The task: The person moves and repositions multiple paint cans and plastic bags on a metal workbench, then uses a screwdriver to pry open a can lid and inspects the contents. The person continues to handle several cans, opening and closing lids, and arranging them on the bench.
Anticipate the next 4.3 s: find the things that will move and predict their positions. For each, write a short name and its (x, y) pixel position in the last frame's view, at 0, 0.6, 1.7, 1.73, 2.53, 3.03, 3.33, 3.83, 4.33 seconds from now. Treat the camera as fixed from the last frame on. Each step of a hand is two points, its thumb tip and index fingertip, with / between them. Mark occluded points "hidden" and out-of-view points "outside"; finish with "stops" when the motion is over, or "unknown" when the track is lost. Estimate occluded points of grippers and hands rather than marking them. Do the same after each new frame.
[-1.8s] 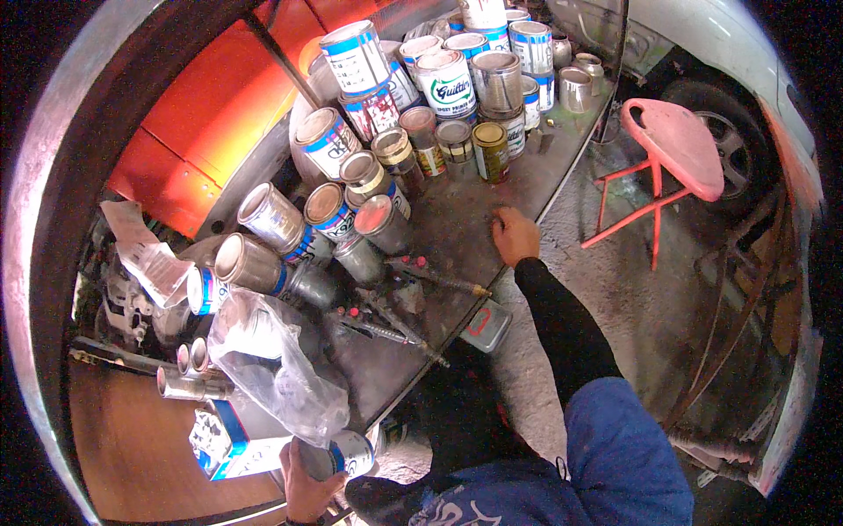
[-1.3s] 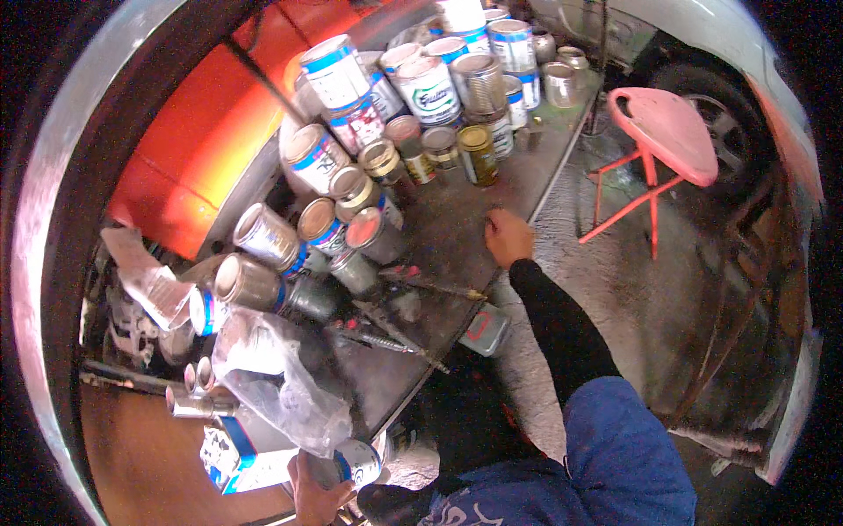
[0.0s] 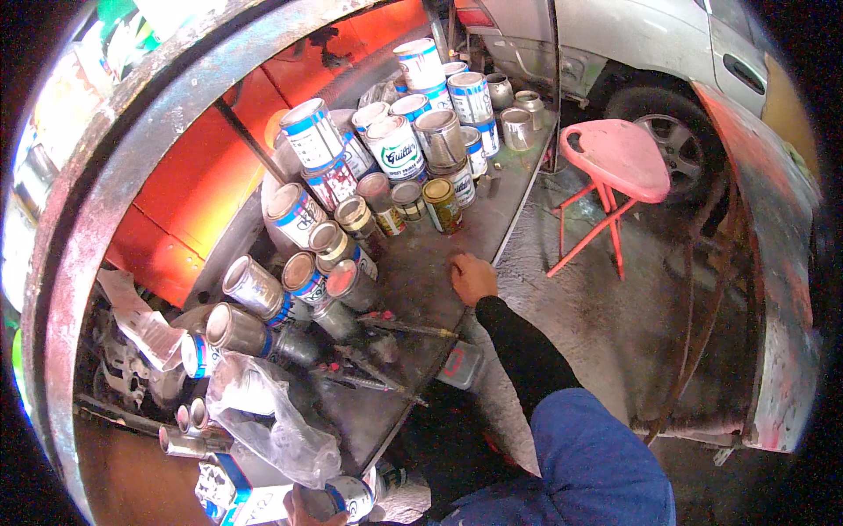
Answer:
small blue-and-white labelled can: (341, 500) (343, 500) (344, 500) (344, 500) (348, 496) outside outside outside outside
left hand: (347, 522)/(308, 487) (345, 516)/(297, 483) outside/(344, 501) (355, 525)/(336, 498) (371, 511)/(314, 482) outside outside outside outside
right hand: (454, 269)/(456, 264) (455, 270)/(455, 262) (457, 270)/(458, 262) (457, 270)/(458, 262) (456, 272)/(465, 257) (548, 478)/(553, 465) (587, 433)/(591, 432) (543, 423)/(543, 416) (300, 3)/outside

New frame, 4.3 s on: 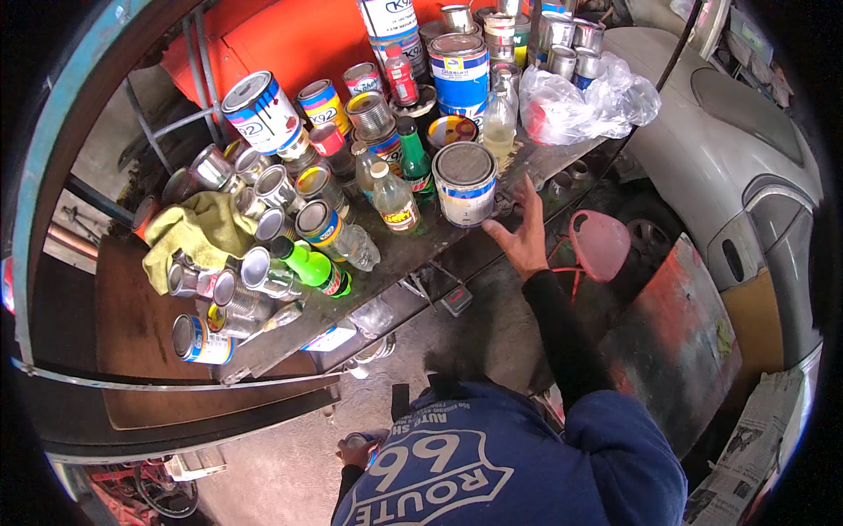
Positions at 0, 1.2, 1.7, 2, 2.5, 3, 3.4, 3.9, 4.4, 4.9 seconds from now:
small blue-and-white labelled can: (365, 447) (400, 440) (402, 449) (410, 451) (417, 453) hidden hidden hidden (427, 382) (440, 393)
white paint can with blue band and grey lid: (465, 184) (564, 146) (515, 109) (453, 101) (438, 105) stops
clear plastic bag holding a red-stained tub: (558, 108) (558, 108) (558, 108) (558, 108) (558, 108) (558, 108) (558, 108) (558, 108) (549, 114) (565, 131)
left hand: (376, 440)/(342, 441) (420, 440)/(414, 433) (416, 440)/(385, 449) (424, 442)/(395, 450) (431, 444)/(404, 448) (417, 423)/(392, 423) (413, 418)/(390, 414) (435, 407)/(413, 402) (448, 389)/(429, 383) (462, 388)/(442, 386)
right hand: (483, 226)/(524, 181) (605, 130)/(571, 117) (536, 97)/(552, 74) (440, 118)/(481, 59) (467, 170)/(485, 140) (443, 181)/(460, 173) (481, 168)/(489, 151) (578, 87)/(585, 74) (537, 132)/(538, 96) (559, 148)/(539, 108)

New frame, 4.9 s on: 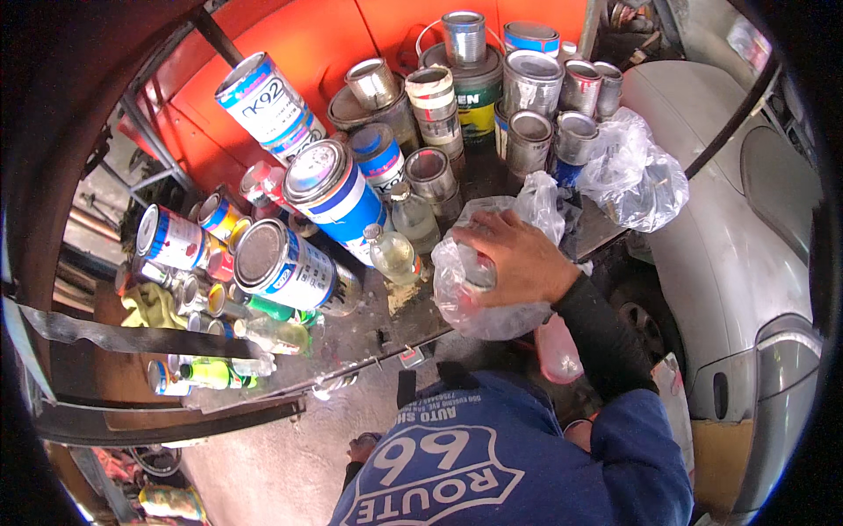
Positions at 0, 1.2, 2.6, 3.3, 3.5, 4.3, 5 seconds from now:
small blue-and-white labelled can: (367, 443) (400, 445) hidden hidden (411, 446) hidden hidden
clear plastic bag holding a red-stained tub: (485, 274) (486, 288) (488, 245) stops
large ribbed silver can: (532, 83) (532, 83) (526, 81) (481, 85) (410, 256) hidden hidden
round silver can lid: (535, 66) (535, 66) (524, 66) (508, 62) (432, 234) hidden hidden
left hand: (386, 446)/(373, 436) (416, 443)/(402, 435) (410, 436)/(397, 428) (429, 446)/(417, 437) (431, 443)/(418, 436) (418, 416)/(406, 413) (409, 412)/(390, 405)
right hand: (474, 292)/(459, 230) (471, 317)/(453, 252) (516, 87)/(543, 37) (499, 128)/(493, 20) (452, 297)/(390, 173) (349, 363)/(329, 330) (334, 355)/(327, 321)

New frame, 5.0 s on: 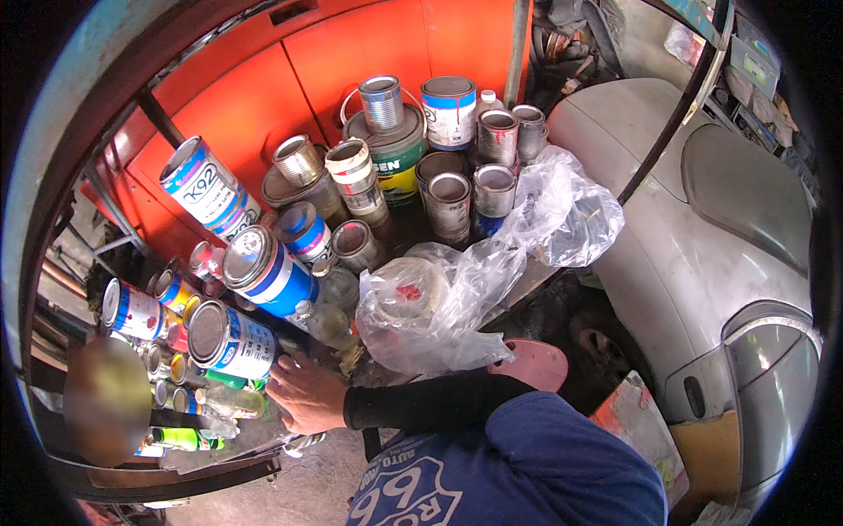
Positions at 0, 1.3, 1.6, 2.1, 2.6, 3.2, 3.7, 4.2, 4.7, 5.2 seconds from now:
small blue-and-white labelled can: hidden (409, 502) (401, 499) (401, 497) (406, 497) (394, 488) hidden hidden hidden hidden
large ribbed silver can: hidden (312, 389) (312, 389) (312, 389) (308, 394) (317, 385) (311, 386) (325, 357) (446, 73) (424, 128)
round silver can lid: hidden (306, 347) (310, 339) (291, 375) (296, 394) (307, 384) (306, 388) (318, 330) (458, 37) (425, 111)
left hand: (378, 463)/(359, 458) (426, 499)/(392, 503) (415, 492)/(385, 503) (413, 494)/(381, 503) (419, 495)/(388, 499) (401, 480)/(383, 486) (397, 481)/(375, 482) (377, 484)/(352, 482) (385, 484)/(358, 482) (386, 463)/(357, 457)
right hand: (288, 417)/(278, 387) (324, 319)/(300, 303) (329, 286)/(290, 307) (292, 357)/(283, 350) (313, 419)/(291, 383) (333, 418)/(306, 384) (323, 416)/(284, 360) (341, 391)/(293, 276) (433, 66)/(460, 21) (418, 142)/(429, 86)

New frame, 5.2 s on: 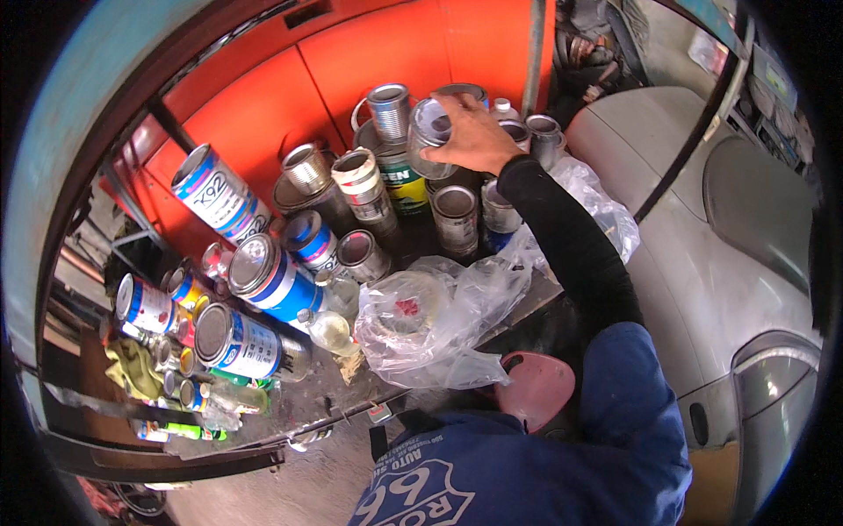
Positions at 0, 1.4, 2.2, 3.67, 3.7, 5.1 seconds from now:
large ribbed silver can: (433, 138) (448, 156) (448, 156) (448, 156) (448, 156) (329, 372)
round silver can lid: (433, 121) (450, 138) (450, 138) (450, 138) (450, 138) (321, 355)
small silver can with red drips: (515, 137) (527, 123) (506, 142) stops
small silver can with pale lid: (501, 206) (501, 206) (499, 199) (529, 187) (522, 189) (499, 209)
left hand: (385, 464)/(358, 456) (365, 465)/(335, 452) (362, 480)/(332, 469) (347, 498)/(322, 491) (347, 498)/(322, 491) (396, 491)/(383, 482)
right hand: (426, 153)/(439, 94) (515, 128)/(538, 87) (489, 217)/(503, 162) (509, 202)/(530, 164) (504, 207)/(525, 167) (344, 394)/(298, 324)

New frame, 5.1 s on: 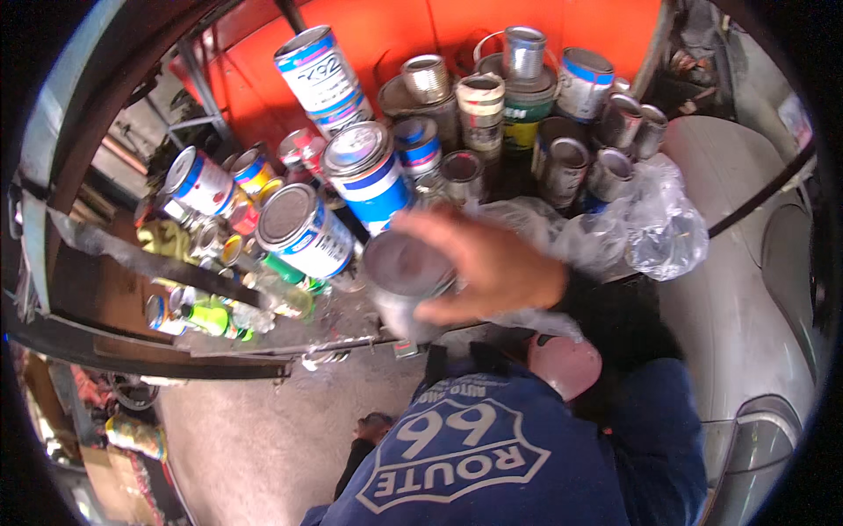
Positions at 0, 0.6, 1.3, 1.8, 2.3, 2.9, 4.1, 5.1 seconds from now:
small blue-and-white labelled can: (378, 425) hidden hidden hidden hidden hidden (388, 429) (388, 439)
large ribbed silver can: (410, 284) (400, 307) stops
round silver can lid: (408, 263) (394, 307) stops
small silver can with brownish lid: (565, 166) (562, 166) (513, 179) stops
K92 paint can with dark brown lid: (553, 141) (553, 141) (553, 141) (557, 149) (561, 132) (555, 135) (312, 363) (311, 334)
left hand: (400, 432)/(389, 419) (393, 430)/(379, 425) (388, 425)/(374, 422) (393, 438)/(379, 437) (388, 435)/(376, 435) (388, 418)/(376, 420) (397, 436)/(357, 433) (394, 445)/(360, 434)
right hand: (435, 307)/(405, 219) (554, 169)/(563, 121) (510, 185)/(521, 154) (563, 159)/(553, 117) (561, 133)/(561, 92) (547, 84)/(551, 89) (333, 360)/(272, 318) (327, 354)/(284, 293)

